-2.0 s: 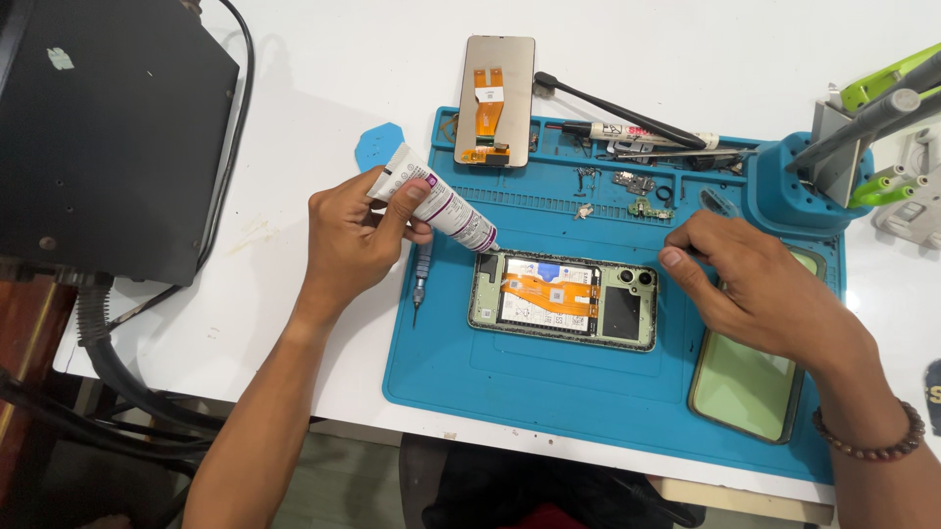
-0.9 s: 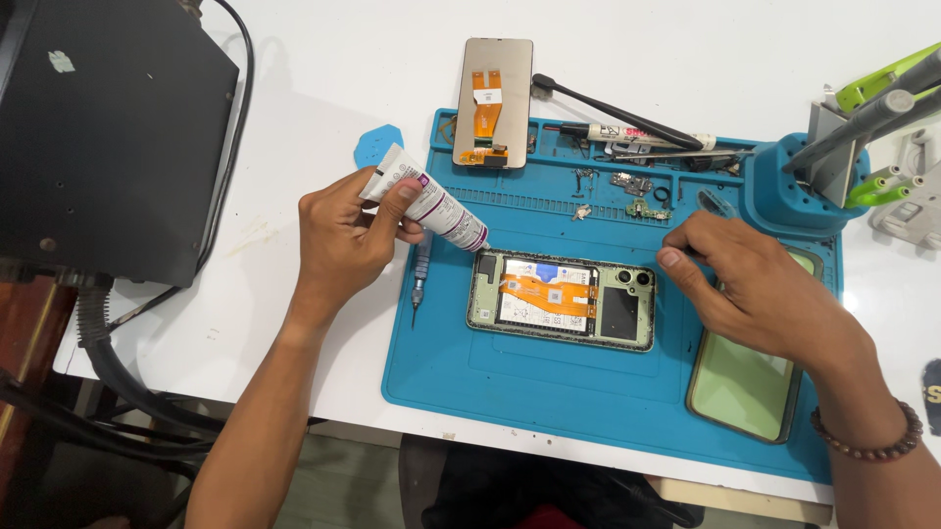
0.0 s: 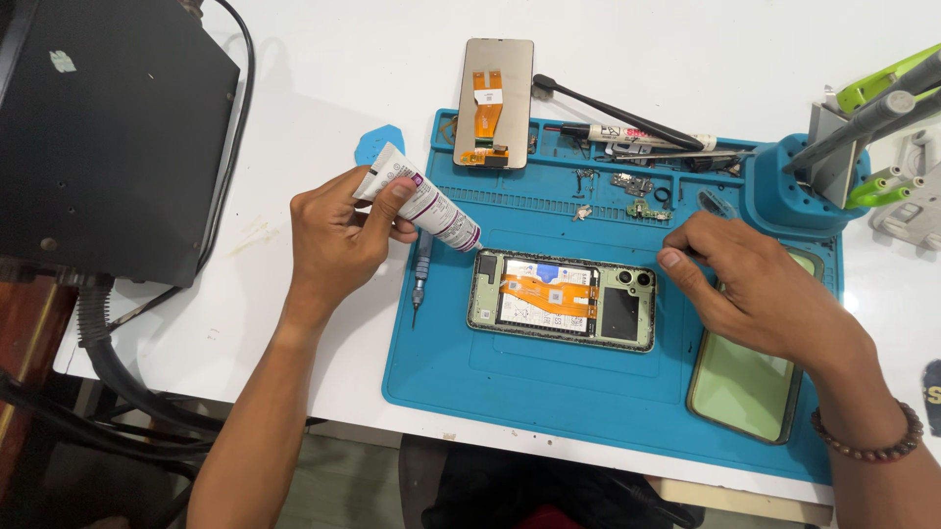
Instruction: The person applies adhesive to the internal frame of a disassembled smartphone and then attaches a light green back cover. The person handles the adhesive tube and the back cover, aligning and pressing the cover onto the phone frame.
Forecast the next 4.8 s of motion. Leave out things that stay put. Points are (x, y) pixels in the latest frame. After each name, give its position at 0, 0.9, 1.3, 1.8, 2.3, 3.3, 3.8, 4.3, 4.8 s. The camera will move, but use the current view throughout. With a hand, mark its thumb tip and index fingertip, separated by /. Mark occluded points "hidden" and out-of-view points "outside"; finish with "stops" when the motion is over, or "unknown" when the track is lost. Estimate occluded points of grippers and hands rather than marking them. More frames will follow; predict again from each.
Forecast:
white and purple adhesive tube: (419, 200) (415, 203) (420, 201) (431, 202) (411, 194) (464, 170) (384, 235) (390, 235) (401, 236)
left hand: (409, 183)/(412, 184) (406, 184)/(407, 188) (408, 183)/(414, 185) (421, 188)/(421, 185) (388, 171)/(405, 180) (450, 177)/(479, 141) (366, 238)/(371, 213) (381, 228)/(388, 219) (395, 228)/(398, 223)
right hand: (664, 260)/(675, 263) (664, 260)/(675, 263) (664, 260)/(675, 263) (663, 259)/(674, 262) (676, 256)/(673, 258) (660, 244)/(665, 219) (663, 238)/(668, 215) (655, 255)/(661, 228) (657, 249)/(661, 226)

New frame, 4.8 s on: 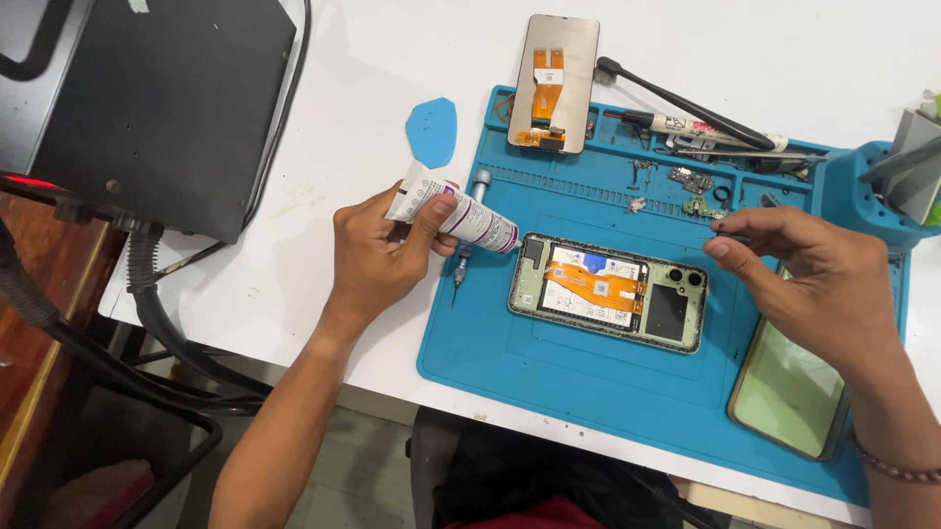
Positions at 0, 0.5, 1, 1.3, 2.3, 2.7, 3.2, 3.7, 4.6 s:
white and purple adhesive tube: (456, 212) (456, 212) (451, 216) (451, 218) (451, 226) (452, 227) (453, 232) (450, 235) (451, 242)
left hand: (452, 203)/(453, 198) (453, 201)/(453, 196) (447, 205)/(451, 198) (446, 206)/(449, 202) (448, 213)/(449, 200) (447, 215)/(450, 204) (447, 219)/(450, 208) (445, 220)/(447, 211) (446, 226)/(451, 226)

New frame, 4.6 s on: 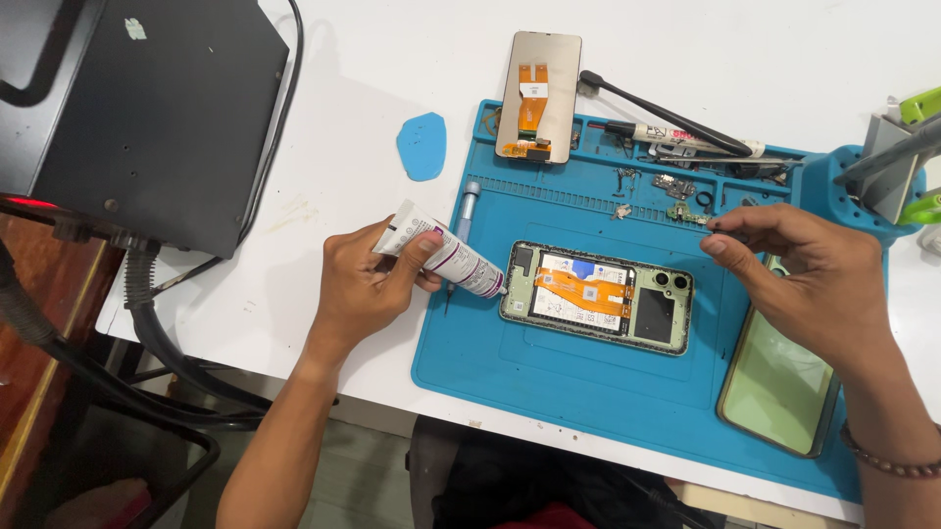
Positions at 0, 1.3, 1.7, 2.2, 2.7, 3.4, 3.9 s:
white and purple adhesive tube: (443, 254) (439, 263) (438, 264) (442, 266) (442, 260) (561, 215) (596, 238)
left hand: (437, 239)/(442, 238) (434, 247)/(439, 245) (435, 247)/(440, 248) (437, 249)/(442, 248) (431, 246)/(446, 241) (532, 229)/(567, 197) (569, 243)/(606, 212)
right hand: (712, 245)/(720, 224) (713, 245)/(721, 224) (714, 245)/(720, 223) (715, 245)/(721, 223) (710, 244)/(718, 223) (717, 251)/(718, 227) (730, 257)/(726, 232)

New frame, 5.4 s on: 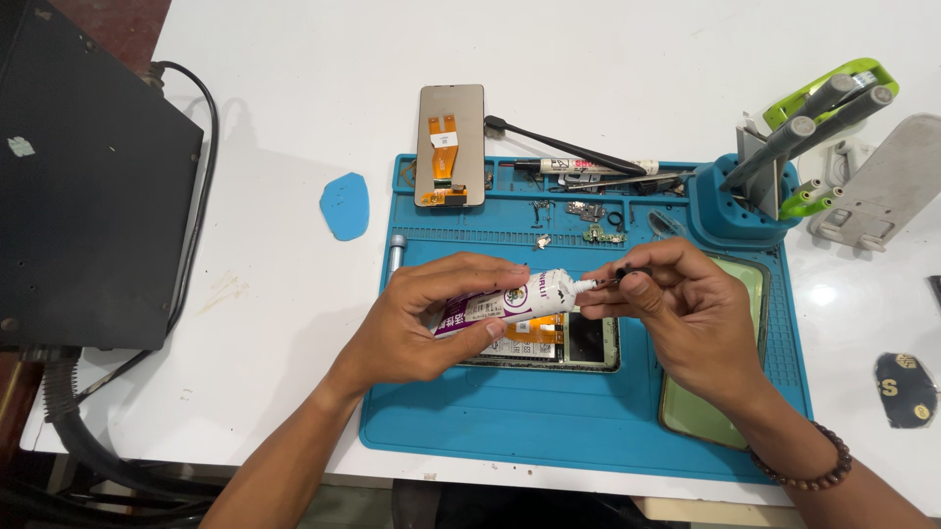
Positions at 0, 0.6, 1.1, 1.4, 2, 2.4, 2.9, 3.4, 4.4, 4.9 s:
white and purple adhesive tube: (506, 303) (492, 303) (487, 304) (481, 308) (478, 315) (503, 311) (505, 318) (440, 286) (353, 271) (366, 300)
small black tube cap: (622, 275) (615, 276) (607, 277) (586, 297) (584, 291) (598, 275) (595, 272) (504, 238) (378, 192) (385, 194)
left hand: (503, 330)/(521, 283) (500, 331)/(518, 281) (499, 331)/(516, 286) (496, 336)/(518, 294) (514, 330)/(533, 273) (523, 316)/(539, 262) (524, 316)/(541, 264) (463, 257)/(467, 188) (398, 215)/(373, 199) (471, 202)/(446, 234)
right hand: (632, 280)/(617, 270) (626, 281)/(614, 272) (620, 282)/(611, 271) (596, 314)/(592, 293) (612, 280)/(608, 279) (619, 279)/(613, 264) (616, 279)/(611, 263) (642, 237)/(631, 270) (638, 257)/(639, 250) (755, 277)/(763, 261)

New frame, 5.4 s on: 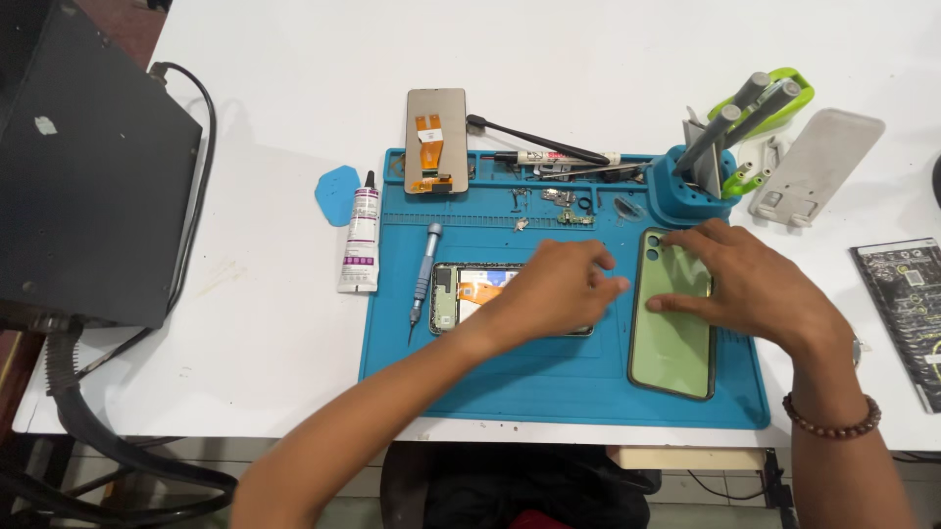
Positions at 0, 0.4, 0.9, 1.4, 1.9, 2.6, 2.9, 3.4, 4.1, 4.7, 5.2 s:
light green phone back cover: (673, 317) (705, 317) (703, 299) (755, 291) (661, 204) (539, 168) (543, 154) (544, 155) (589, 120) (520, 175) (506, 196)
translucent dark-edged phone case: (673, 314) (698, 316) (681, 299) (681, 324) (670, 330) stops
blue and silver precision screwdriver: (423, 276) (423, 276) (423, 276) (423, 276) (423, 276) (423, 276) (420, 277) (404, 276) (491, 203) (477, 199) (461, 195)
left hand: (622, 287)/(604, 271) (658, 285)/(647, 292) (644, 262)/(647, 257) (659, 291)/(627, 254) (611, 257)/(614, 219) (476, 192)/(483, 214) (438, 249)/(416, 255) (437, 265)/(429, 250) (482, 211)/(485, 200) (461, 168)/(504, 192) (470, 218)/(516, 244)
right hand: (649, 312)/(674, 245) (673, 300)/(693, 239) (650, 283)/(665, 215) (732, 237)/(736, 196) (676, 155)/(667, 158) (619, 174)/(606, 191) (637, 169)/(626, 187) (642, 169)/(632, 184) (693, 140)/(674, 151) (605, 206)/(595, 199) (586, 218)/(580, 198)

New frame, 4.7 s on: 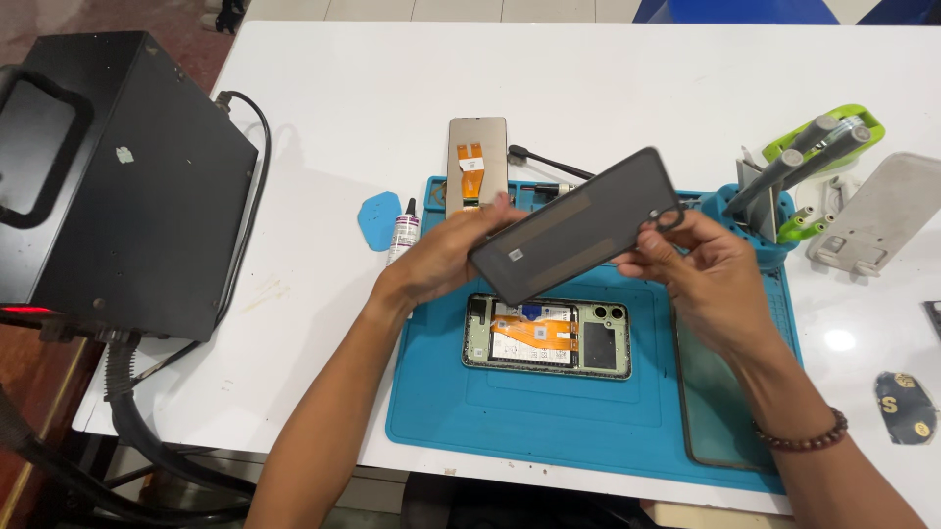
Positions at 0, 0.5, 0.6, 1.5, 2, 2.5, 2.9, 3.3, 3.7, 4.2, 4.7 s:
light green phone back cover: (576, 226) (559, 252) (553, 246) (546, 247) (540, 252) (530, 255) (536, 253) (551, 260) (547, 263) (553, 324) (553, 333)
left hand: (503, 196)/(544, 220) (512, 248)/(555, 274) (497, 231)/(551, 256) (494, 223)/(545, 262) (486, 236)/(532, 261) (485, 246)/(521, 262) (484, 231)/(532, 260) (501, 241)/(544, 264) (501, 267)/(526, 257) (516, 365)/(529, 307) (521, 374)/(534, 318)
right hand: (650, 240)/(640, 232) (630, 252)/(623, 231) (626, 256)/(615, 238) (639, 250)/(612, 246) (617, 277)/(608, 255) (630, 264)/(617, 246) (620, 272)/(614, 248) (616, 275)/(620, 250) (618, 295)/(608, 260) (634, 306)/(608, 282) (638, 307)/(614, 291)

